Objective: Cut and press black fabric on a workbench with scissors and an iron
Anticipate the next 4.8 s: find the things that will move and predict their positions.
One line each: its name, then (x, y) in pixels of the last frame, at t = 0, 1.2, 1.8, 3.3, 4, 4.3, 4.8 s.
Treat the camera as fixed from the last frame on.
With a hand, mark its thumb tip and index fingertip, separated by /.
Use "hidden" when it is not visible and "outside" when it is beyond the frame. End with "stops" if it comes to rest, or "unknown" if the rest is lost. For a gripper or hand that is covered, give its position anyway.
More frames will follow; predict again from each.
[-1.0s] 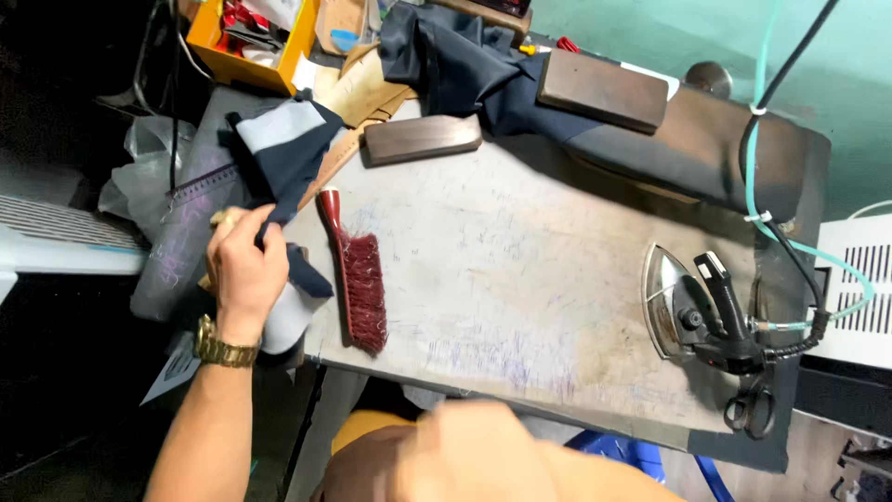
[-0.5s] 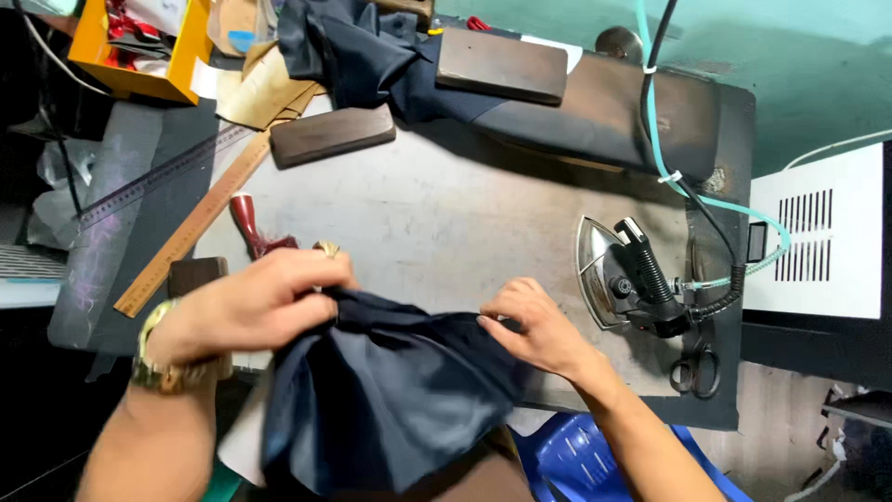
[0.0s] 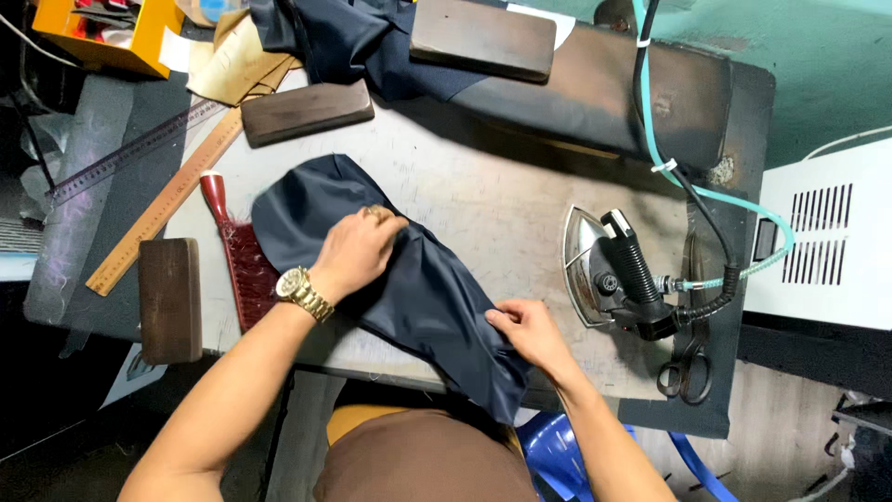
dark navy fabric sleeve piece: (397, 279) (411, 276) (410, 281) (399, 275) (392, 278) (395, 273) (381, 267)
steam iron with black handle: (619, 275) (619, 275) (619, 275) (562, 265) (495, 268) (494, 267) (461, 251)
left hand: (388, 232)/(398, 218) (422, 227)/(426, 217) (425, 272)/(439, 238) (401, 232)/(405, 206) (418, 237)/(428, 222) (420, 236)/(422, 219) (381, 181)/(374, 164)
right hand: (489, 315)/(488, 314) (495, 317)/(504, 323) (508, 328)/(526, 321) (549, 265)/(553, 242) (468, 287)/(477, 262) (469, 285)/(478, 262) (429, 245)/(455, 240)

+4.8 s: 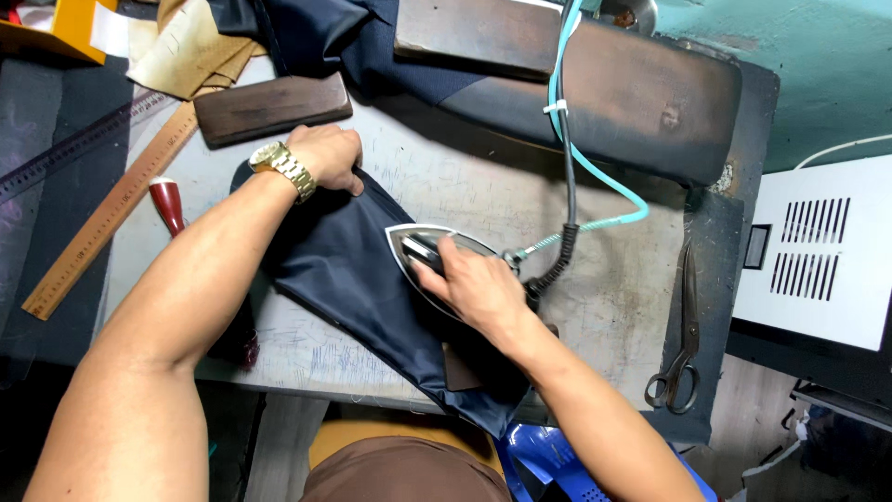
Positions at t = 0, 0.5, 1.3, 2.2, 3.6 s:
dark navy fabric sleeve piece: (365, 286) (362, 280) (376, 282) (370, 289) (400, 245)
steam iron with black handle: (453, 271) (431, 269) (525, 275) (592, 274) (592, 274)
dark wooden clapper block: (488, 363) (488, 363) (488, 363) (407, 244) (476, 215)
left hand: (364, 189)/(355, 168) (353, 183)/(344, 162) (352, 181)/(340, 168) (354, 181)/(341, 167) (242, 157)/(269, 158)
right hand: (420, 275)/(447, 265) (392, 274)/(424, 268) (495, 260)/(520, 239) (386, 260)/(394, 236) (538, 389)/(543, 393)

